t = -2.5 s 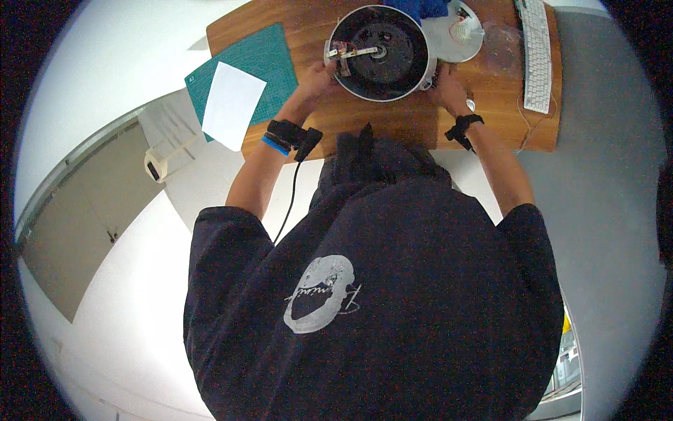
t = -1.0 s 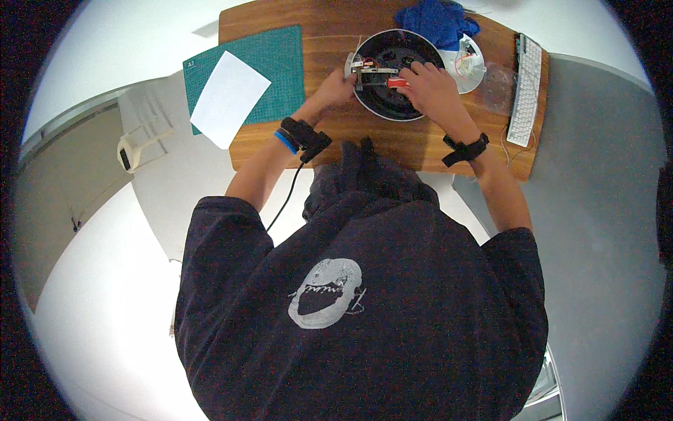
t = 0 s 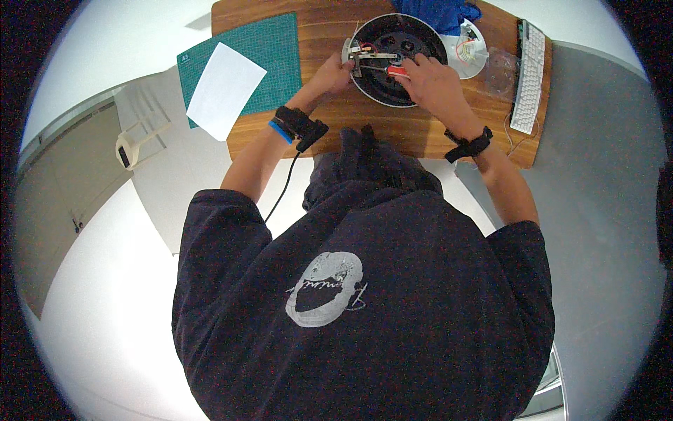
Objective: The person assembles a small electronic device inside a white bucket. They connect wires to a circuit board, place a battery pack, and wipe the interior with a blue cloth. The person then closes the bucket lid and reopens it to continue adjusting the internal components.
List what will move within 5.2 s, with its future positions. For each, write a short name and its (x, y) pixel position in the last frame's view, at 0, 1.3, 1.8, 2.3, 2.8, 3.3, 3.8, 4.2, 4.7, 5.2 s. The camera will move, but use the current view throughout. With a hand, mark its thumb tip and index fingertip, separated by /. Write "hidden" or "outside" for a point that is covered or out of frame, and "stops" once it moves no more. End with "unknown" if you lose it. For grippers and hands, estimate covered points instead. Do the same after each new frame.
right hand: (399, 78)/(409, 68) (409, 72)/(410, 57) (417, 74)/(411, 58) (416, 72)/(415, 55) (418, 64)/(418, 51) (412, 67)/(415, 52) (417, 71)/(419, 52) (415, 71)/(417, 53) (412, 76)/(414, 59) (415, 73)/(419, 60)

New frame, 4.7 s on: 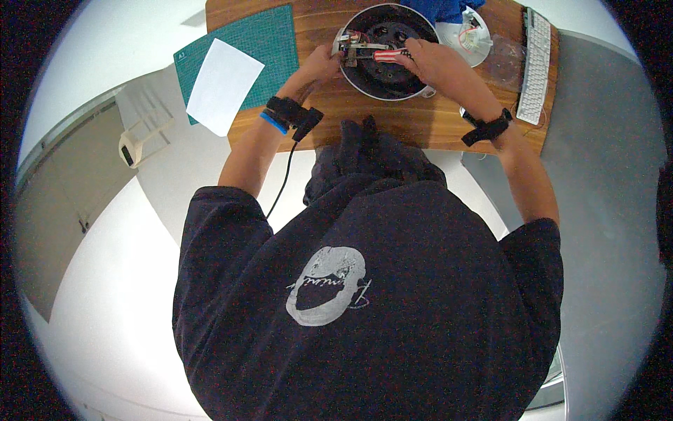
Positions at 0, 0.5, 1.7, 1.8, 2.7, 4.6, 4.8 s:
white round cooker body with black interior: (388, 52) (394, 53) stops

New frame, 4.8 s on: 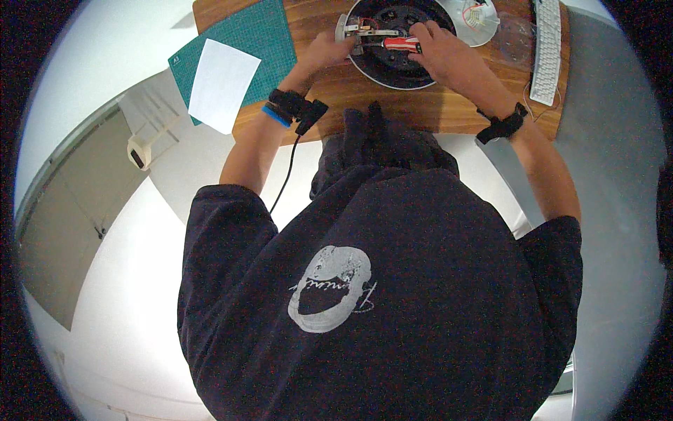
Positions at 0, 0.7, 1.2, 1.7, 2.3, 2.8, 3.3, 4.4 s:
right hand: (417, 53)/(416, 33) (427, 47)/(415, 29) (420, 49)/(412, 30) (416, 60)/(422, 43) (419, 60)/(426, 46) (419, 56)/(431, 44) (422, 44)/(429, 29) (417, 58)/(420, 39)

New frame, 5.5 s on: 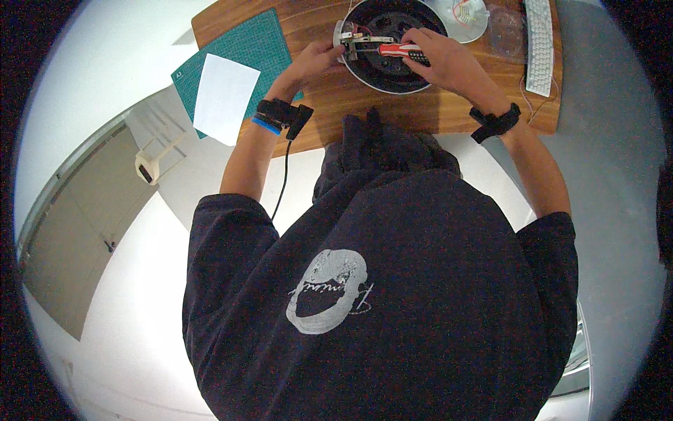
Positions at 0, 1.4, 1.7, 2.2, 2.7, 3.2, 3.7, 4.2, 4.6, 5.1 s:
white round cooker body with black interior: (393, 43) (389, 42) (390, 43) (389, 44) (385, 46) (380, 41) (379, 37) stops
left hand: (344, 48)/(350, 48) (333, 47)/(343, 50) (335, 49)/(342, 53) (343, 50)/(337, 50) (342, 49)/(334, 44) (337, 45)/(334, 52) (333, 43)/(332, 50) (338, 42)/(336, 38) (338, 41)/(332, 40) (340, 42)/(330, 53)
right hand: (409, 58)/(408, 40) (406, 60)/(406, 43) (404, 61)/(404, 43) (404, 61)/(404, 44) (402, 65)/(404, 47) (398, 56)/(402, 38) (401, 55)/(397, 37) (402, 54)/(398, 37) (396, 50)/(399, 32) (398, 43)/(398, 25)

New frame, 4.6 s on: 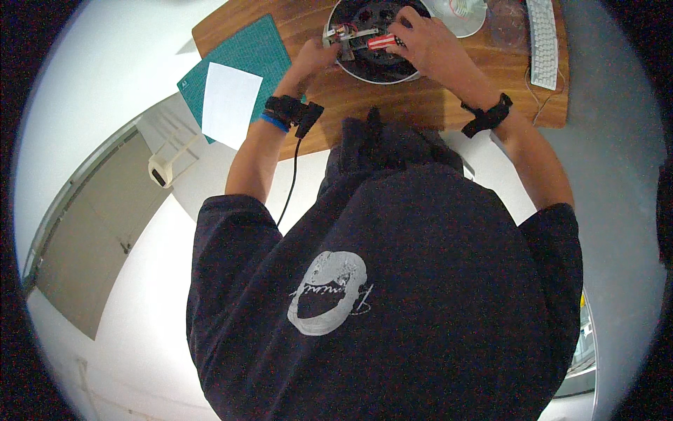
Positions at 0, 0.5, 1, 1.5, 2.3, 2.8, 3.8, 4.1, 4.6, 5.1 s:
white round cooker body with black interior: (380, 34) (379, 31) (379, 30) (380, 29) (381, 28) (379, 31) (395, 38) (401, 37) (389, 32) (336, 22)
red-and-white striped screwdriver: (380, 42) (378, 39) (378, 41) (378, 36) (379, 38) (380, 43) (469, 18) (457, 27) (458, 19) (458, 8)
left hand: (338, 43)/(332, 42) (339, 44)/(330, 55) (340, 42)/(331, 48) (340, 43)/(331, 53) (343, 42)/(334, 53) (339, 43)/(335, 48) (361, 54)/(351, 30) (369, 54)/(361, 28) (339, 36)/(338, 4) (313, 40)/(303, 4)
right hand: (393, 49)/(394, 31) (394, 42)/(393, 23) (395, 45)/(394, 23) (393, 38)/(393, 19) (396, 42)/(398, 23) (389, 48)/(396, 28) (472, 30)/(486, 31) (457, 35)/(466, 31) (416, 10)/outside (385, 34)/outside

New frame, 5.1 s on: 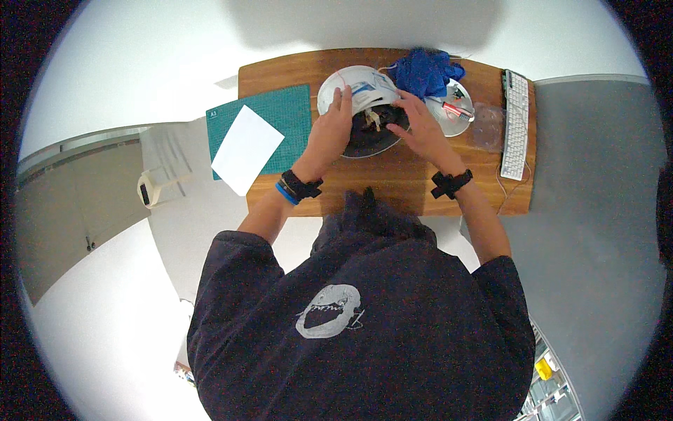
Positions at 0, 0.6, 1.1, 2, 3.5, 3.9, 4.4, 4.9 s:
left hand: (342, 119)/(344, 88) (356, 148)/(355, 109) (359, 143)/(357, 113) (374, 138)/(365, 118) (359, 142)/(344, 121) (356, 142)/(340, 122) stops
right hand: (394, 125)/(395, 96) (383, 150)/(376, 136) (377, 147)/(381, 112) (394, 104)/(392, 98) (379, 114)/(379, 106) (382, 127)/(369, 117) (380, 127)/(376, 121) (396, 134)/(400, 128)

